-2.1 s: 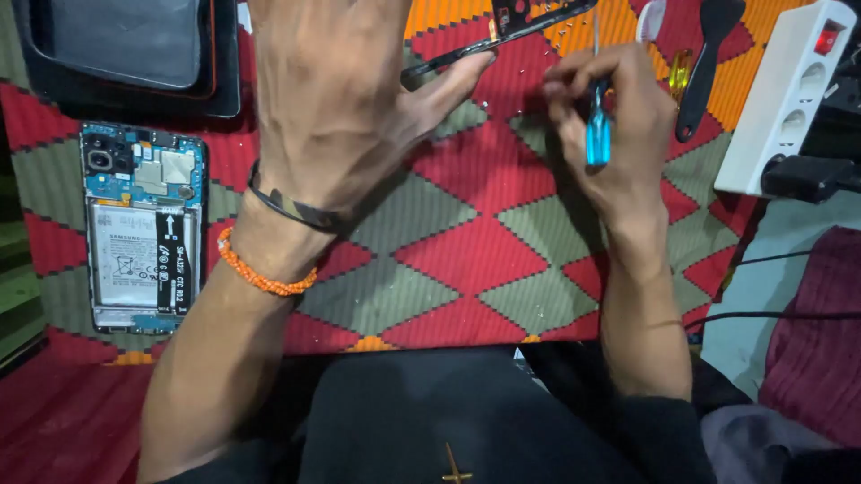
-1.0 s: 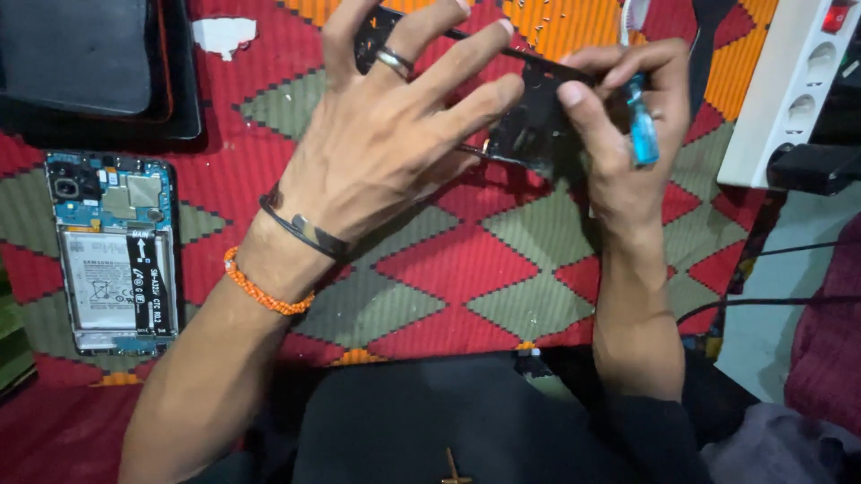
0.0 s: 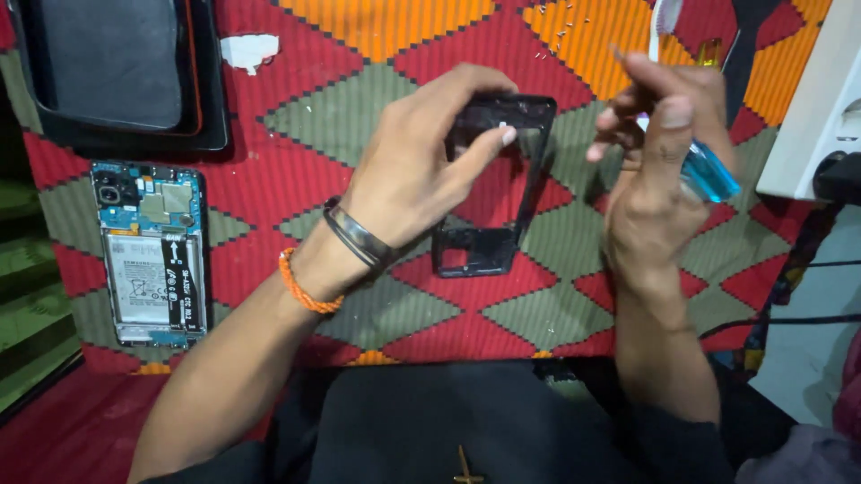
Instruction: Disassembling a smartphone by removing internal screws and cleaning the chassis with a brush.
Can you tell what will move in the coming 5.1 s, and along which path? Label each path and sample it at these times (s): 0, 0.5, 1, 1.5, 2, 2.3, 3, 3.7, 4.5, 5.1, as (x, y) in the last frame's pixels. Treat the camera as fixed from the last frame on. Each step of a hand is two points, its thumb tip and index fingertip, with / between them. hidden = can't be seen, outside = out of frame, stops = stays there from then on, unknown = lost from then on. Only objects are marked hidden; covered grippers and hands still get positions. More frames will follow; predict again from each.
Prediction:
small blue screwdriver: (693, 161) (626, 161) (632, 157) (620, 147) (608, 146) (608, 149) (615, 144) (608, 142) (616, 139) (654, 128)
left hand: (509, 129)/(507, 90) (499, 133)/(498, 93) (507, 129)/(505, 91) (505, 127)/(505, 89) (506, 130)/(502, 87) (507, 128)/(500, 88) (510, 129)/(508, 86) (512, 125)/(504, 90) (519, 131)/(510, 88) (496, 123)/(497, 69)
right hand: (672, 112)/(631, 70) (588, 135)/(590, 125) (568, 130)/(601, 126) (555, 129)/(586, 129) (547, 128)/(578, 125) (544, 128)/(573, 126) (552, 117)/(583, 116) (547, 113)/(577, 114) (550, 119)/(582, 113) (594, 105)/(627, 105)

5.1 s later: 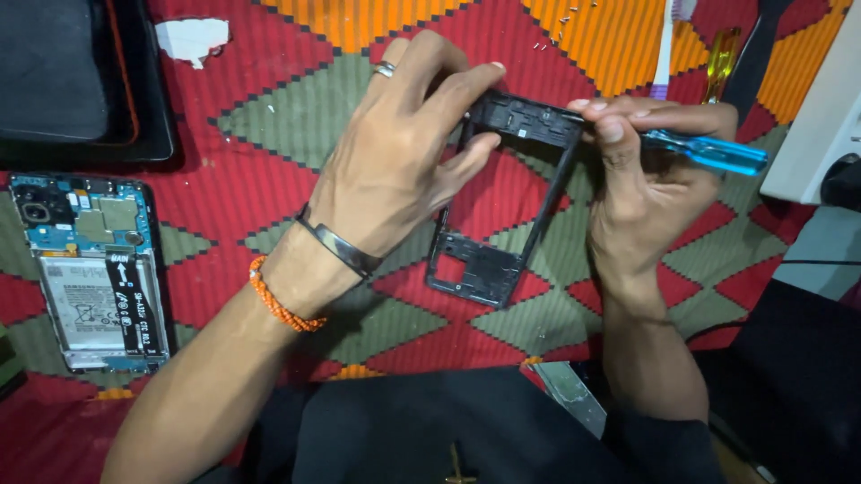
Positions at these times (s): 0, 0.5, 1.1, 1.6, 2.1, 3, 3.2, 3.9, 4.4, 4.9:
black phone midframe: (503, 199) (548, 147) (548, 145) (534, 157) (340, 116) (339, 116) (390, 112) (537, 103) (512, 96) (521, 78)
small blue screwdriver: (670, 142) (743, 134) (739, 133) (772, 162) (530, 167) (569, 167) (527, 162) (692, 147) (685, 135) (646, 126)
left hand: (491, 128)/(494, 69) (473, 68)/(486, 41) (467, 77)/(482, 64) (476, 114)/(486, 88) outside/(253, 14) outside/(294, 54) unknown
right hand: (604, 113)/(640, 115) (696, 97)/(722, 108) (694, 99)/(719, 108) (747, 133)/(753, 121) (541, 164)/(512, 135) (576, 147)/(547, 100) (550, 153)/(516, 94) (657, 146)/(622, 125) (643, 144)/(626, 130) (592, 150)/(596, 138)

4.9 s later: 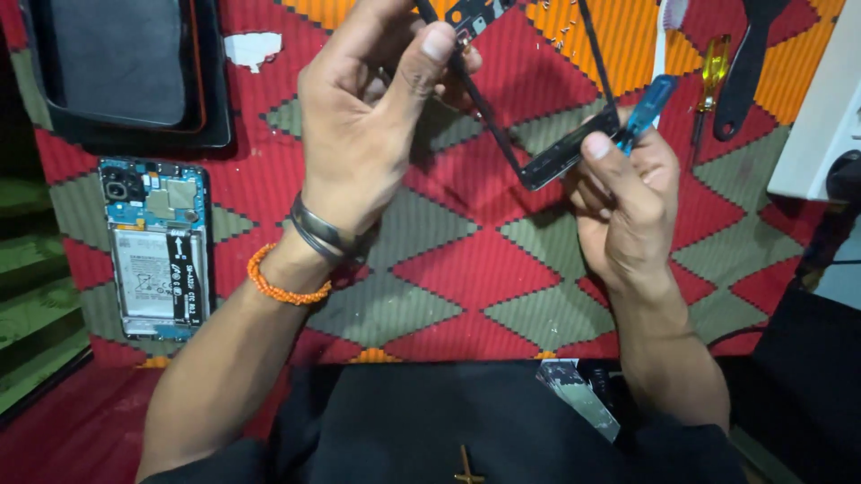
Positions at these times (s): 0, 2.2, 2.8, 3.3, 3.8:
black phone midframe: (525, 74) (513, 175) hidden hidden hidden
small blue screwdriver: (640, 118) (627, 147) (681, 124) (655, 127) (654, 122)
opened smartphone with exposed battery: (156, 250) (156, 250) (156, 250) (156, 250) (178, 247)
left hand: (440, 41)/outside (503, 168)/(553, 116) unknown
right hand: (592, 141)/(596, 132) (598, 167)/(583, 124) (654, 121)/(632, 113) (627, 126)/(608, 117) (625, 128)/(606, 115)

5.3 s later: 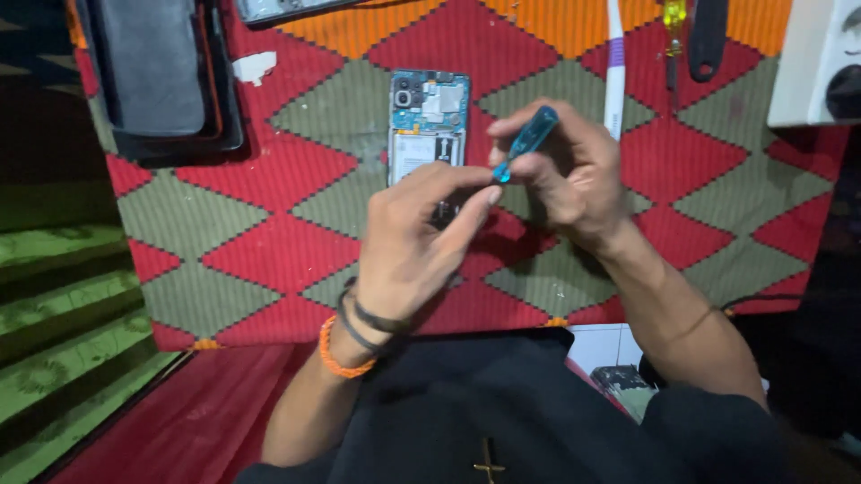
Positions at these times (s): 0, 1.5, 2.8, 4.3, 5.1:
small blue screwdriver: (518, 151) (684, 192) stops
opened smartphone with exposed battery: (428, 151) (439, 152) (394, 160) (421, 156) (420, 153)
yellow screwdriver: (673, 40) (706, 19) (511, 66) (460, 101) (512, 52)
left hand: (493, 191)/(493, 176) (426, 74)/(426, 56) (409, 117)/(407, 97) (410, 162)/(390, 49) (399, 133)/(382, 66)
right hand: (515, 160)/(499, 128) (699, 47)/(725, 10) (486, 75)/(488, 39) (424, 105)/(436, 78) (479, 56)/(499, 26)

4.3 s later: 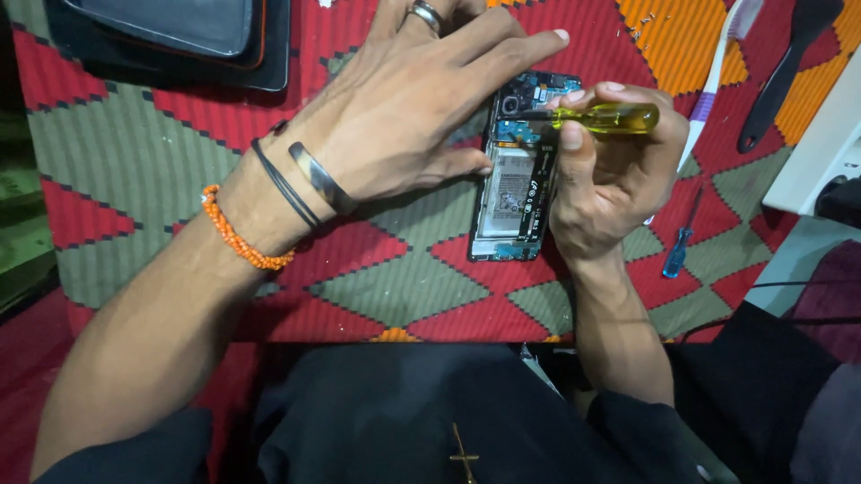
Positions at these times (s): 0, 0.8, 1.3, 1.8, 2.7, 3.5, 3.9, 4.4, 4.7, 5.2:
yellow screwdriver: (581, 117) (652, 82) (630, 74) (630, 95) (616, 106) (589, 96) (599, 93) (590, 96) (593, 100) (591, 90)
left hand: (489, 164)/(552, 36) (497, 130)/(526, 51) (505, 135)/(517, 68) stops
right hand: (575, 124)/(609, 101) (655, 88)/(696, 64) (637, 70)/(659, 63) (627, 88)/(672, 89) (603, 104)/(650, 89) (571, 99)/(612, 57) (578, 96)/(632, 50) (566, 93)/(620, 72) (572, 101)/(614, 79) (581, 103)/(653, 53)

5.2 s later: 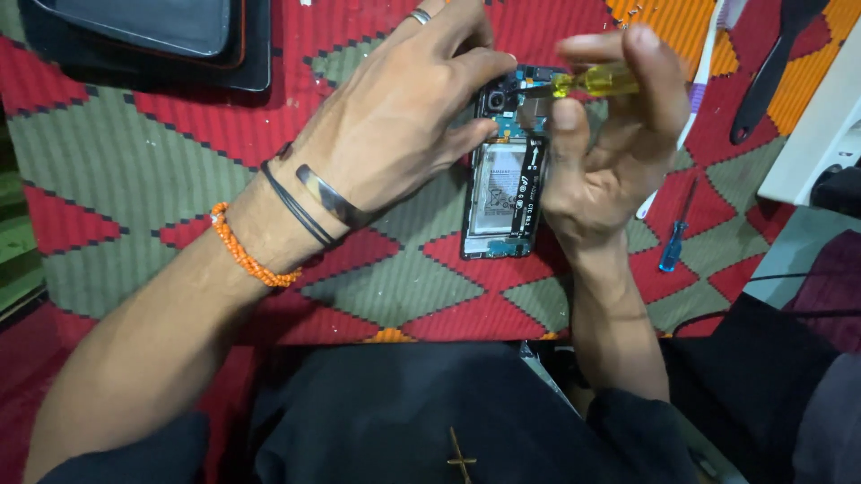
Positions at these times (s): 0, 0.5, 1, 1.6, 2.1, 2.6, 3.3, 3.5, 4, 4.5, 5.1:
yellow screwdriver: (579, 85) (572, 101) (586, 97) (579, 91) (575, 97) (587, 87) (597, 87) (586, 98) (588, 95) (584, 100) (587, 88)
right hand: (570, 98)/(639, 45) (595, 111)/(622, 78) (597, 96)/(650, 61) (617, 110)/(638, 43) (603, 112)/(637, 60) (605, 99)/(663, 61) (614, 107)/(672, 61) (596, 106)/(645, 66) (620, 115)/(667, 53) (598, 112)/(642, 87) (613, 119)/(651, 67)

